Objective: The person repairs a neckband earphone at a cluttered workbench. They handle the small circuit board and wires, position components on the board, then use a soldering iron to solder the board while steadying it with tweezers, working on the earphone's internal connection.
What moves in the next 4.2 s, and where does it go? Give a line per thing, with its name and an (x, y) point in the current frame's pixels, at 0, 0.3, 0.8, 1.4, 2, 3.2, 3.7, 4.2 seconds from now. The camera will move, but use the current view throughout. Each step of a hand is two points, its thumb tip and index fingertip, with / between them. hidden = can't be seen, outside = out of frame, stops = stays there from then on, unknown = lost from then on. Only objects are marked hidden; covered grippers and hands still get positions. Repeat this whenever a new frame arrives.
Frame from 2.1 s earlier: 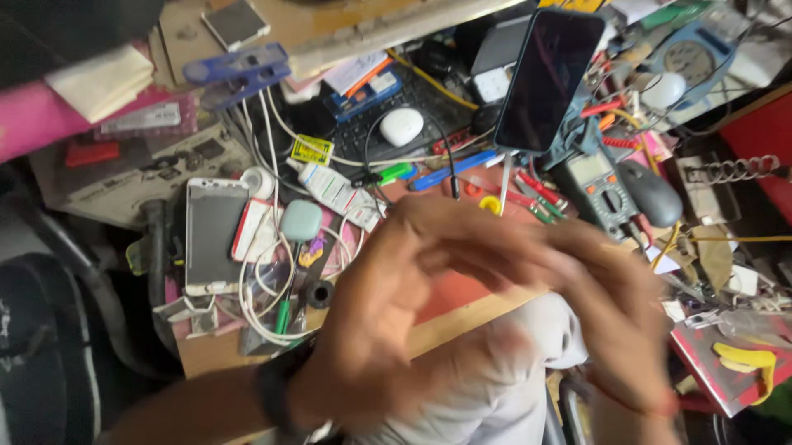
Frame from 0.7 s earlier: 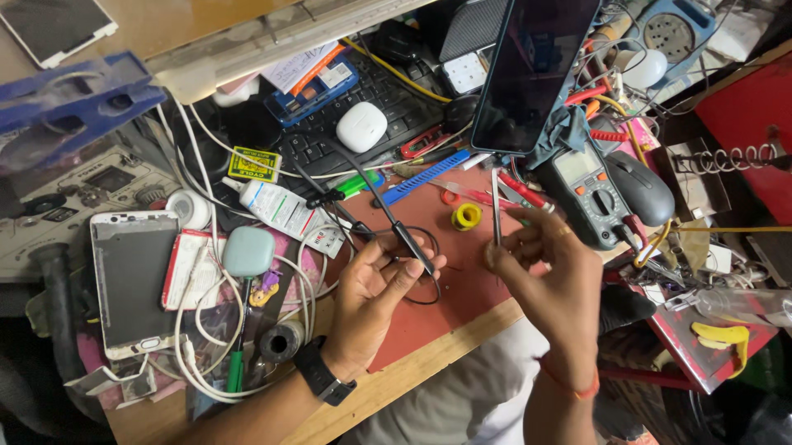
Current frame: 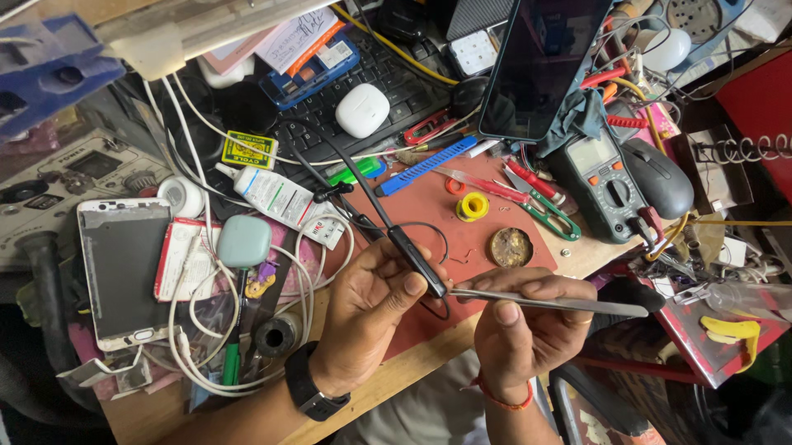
black neckband earphone: (384, 216) (387, 216) (390, 221) (404, 223) (397, 216) (417, 218) (405, 232) (400, 230)
metal tweezers: (551, 303) (549, 322) (520, 333) (501, 358) (536, 275) (420, 191) stops
black plastic button cover: (418, 261) (419, 257) (423, 259) (432, 265) (423, 246) (441, 225) (426, 224) (426, 224)
left hand: (419, 282)/(424, 253) (422, 279)/(427, 252) (433, 280)/(433, 257) (437, 288)/(443, 269) (432, 263)/(434, 241) (431, 268)/(432, 249) (425, 278)/(435, 255) (424, 279)/(432, 256)
right hand: (506, 298)/(538, 291) (497, 304)/(541, 304) (476, 303)/(519, 311) (468, 311)/(516, 339) (514, 267)/(565, 247) (467, 249)/(463, 231) (464, 259)/(470, 239) (438, 293)/(457, 264)

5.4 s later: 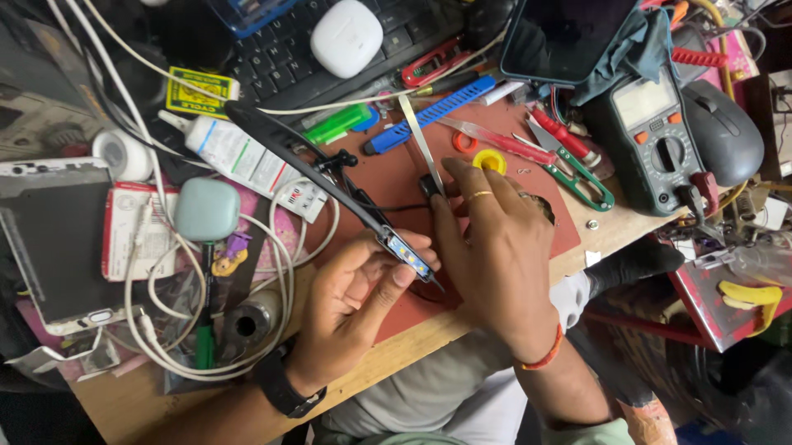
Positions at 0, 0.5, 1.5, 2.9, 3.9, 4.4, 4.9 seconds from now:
black neckband earphone: (364, 215) (375, 222) (371, 218) (380, 217) (385, 218) (395, 228) (390, 229)
metal tweezers: (422, 146) (425, 148) (409, 129) (494, 363) (485, 291) (482, 275) (467, 277)
left hand: (409, 273)/(420, 245) (412, 278)/(424, 252) (407, 278)/(419, 249) (407, 283)/(423, 260) (415, 281)/(426, 258) (424, 292)/(419, 266) (420, 288)/(410, 265)
right hand: (443, 202)/(452, 166) (465, 195)/(482, 158) (438, 158)/(443, 131) (483, 356)/(510, 341) (465, 278)/(470, 275) (483, 269)/(480, 265) (468, 280)/(468, 276)

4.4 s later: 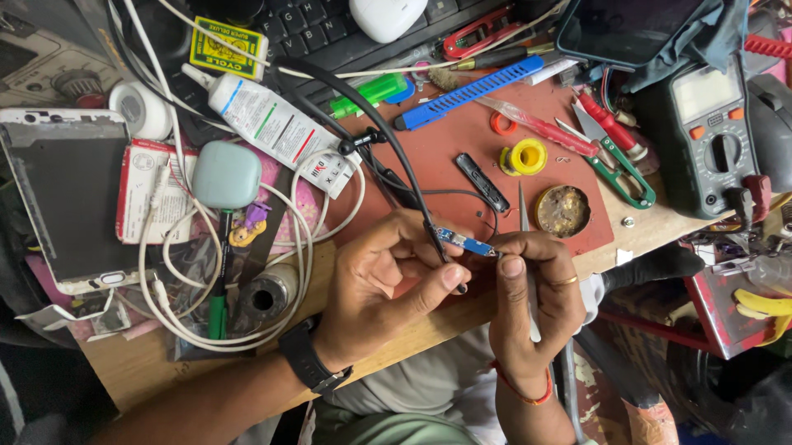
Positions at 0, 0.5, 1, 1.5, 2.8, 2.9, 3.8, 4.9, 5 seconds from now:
black neckband earphone: (423, 208) (417, 208) (412, 213) (411, 218) (406, 221) (406, 221) (415, 221) stops
metal tweezers: (528, 262) (517, 268) (516, 264) (517, 265) (524, 268) (525, 268) (560, 247) (541, 257) (539, 258)
black plastic casing shell: (447, 262) (430, 251) (420, 258) (420, 262) (419, 264) (419, 263) (421, 265) stops
left hand: (452, 275)/(448, 249) (448, 272)/(438, 247) (452, 265)/(431, 256) stops
right hand: (512, 256)/(508, 252) (494, 266)/(494, 262) (483, 268)/(495, 261) (481, 270)/(494, 262) (479, 276)/(497, 272) (481, 273)/(495, 271) (507, 255)/(530, 258) (499, 265)/(518, 258) (496, 266)/(514, 260)

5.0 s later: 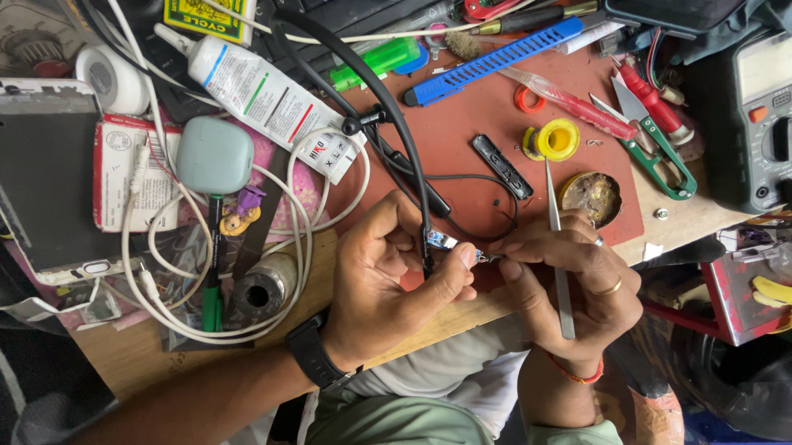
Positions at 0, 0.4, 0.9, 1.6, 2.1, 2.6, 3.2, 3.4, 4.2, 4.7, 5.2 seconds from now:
black neckband earphone: (424, 204) (421, 205) (413, 205) (417, 195) (412, 196) (383, 201) (302, 235) (306, 242) (335, 219) (335, 226) (340, 226)
metal tweezers: (558, 247) (551, 252) (541, 250) (552, 244) (552, 245) (543, 268) (570, 262) (478, 78) (440, 108) stops
black plastic casing shell: (427, 260) (425, 260) (421, 257) (433, 250) (427, 243) (404, 249) (339, 280) (344, 285) (366, 266) stops
left hand: (466, 259)/(440, 248) (465, 261)/(439, 250) (461, 258)/(432, 249) (471, 272)/(445, 237) (454, 255)/(441, 238) (436, 261)/(417, 240) (374, 291)/(361, 271) (377, 297)/(365, 276) (397, 277)/(382, 263) stops
right hand: (509, 255)/(531, 250) (493, 266)/(518, 253) (482, 259)/(508, 250) (484, 257)/(512, 242) (481, 258)/(510, 243) (455, 291)/(485, 257) (521, 250)/(506, 234) (469, 153)/(444, 132) (361, 127)/(323, 89) (386, 116)/(355, 85) (400, 109)/(377, 87)

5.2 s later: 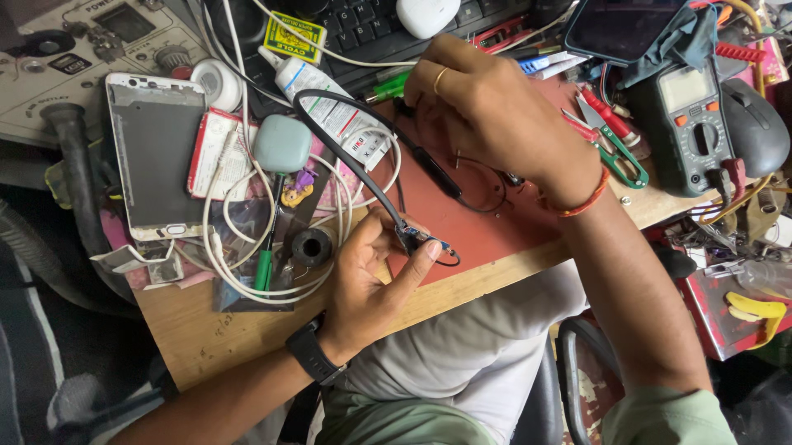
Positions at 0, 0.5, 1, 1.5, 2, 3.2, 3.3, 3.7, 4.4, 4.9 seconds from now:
black neckband earphone: (386, 205) (383, 206) (380, 209) (373, 224) (329, 235) (395, 248) (399, 254) (412, 258) (327, 223) (322, 223)
black plastic casing shell: (407, 242) (406, 242) (401, 245) (408, 250) (404, 229) (436, 245) (440, 249) (447, 256) (448, 244) (455, 154)
left hand: (434, 251)/(419, 239) (431, 249)/(416, 240) (429, 256)/(414, 235) (435, 254)/(421, 230) (423, 288)/(406, 262) (421, 255)/(421, 223) (424, 261)/(421, 230) (423, 266)/(422, 240) (412, 260)/(431, 239) (405, 270)/(423, 245)
right hand: (435, 118)/(421, 99) (505, 69)/(485, 61) (466, 147)/(455, 139) (637, 384)/(646, 377) (712, 400)/(713, 391) (460, 255)/(467, 228) (461, 253)/(466, 232) (466, 255)/(469, 243) (473, 247)/(476, 233) (482, 175)/(488, 166)

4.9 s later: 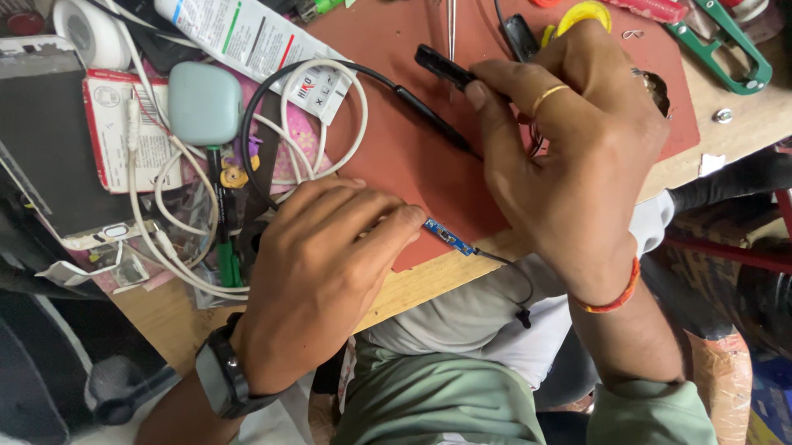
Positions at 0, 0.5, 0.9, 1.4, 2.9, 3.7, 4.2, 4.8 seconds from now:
black neckband earphone: (270, 201) (260, 195) (331, 229) (275, 211) (372, 238) (358, 235) stops
black plastic casing shell: (448, 69) (386, 35) (398, 58) stops
left hand: (391, 245)/(411, 212) (408, 237)/(407, 201) (447, 274)/(468, 248) (414, 238)/(431, 192) (451, 288)/(444, 246) (458, 258)/(450, 239) (456, 247)/(457, 223) (455, 264)/(452, 233)
right hand: (491, 97)/(496, 84) (420, 64)/(424, 54) (564, 245)/(586, 243) (510, 299)/(538, 268) (469, 326)/(494, 311) (462, 299)/(511, 262) (483, 301)/(485, 261) (489, 303)/(484, 263)

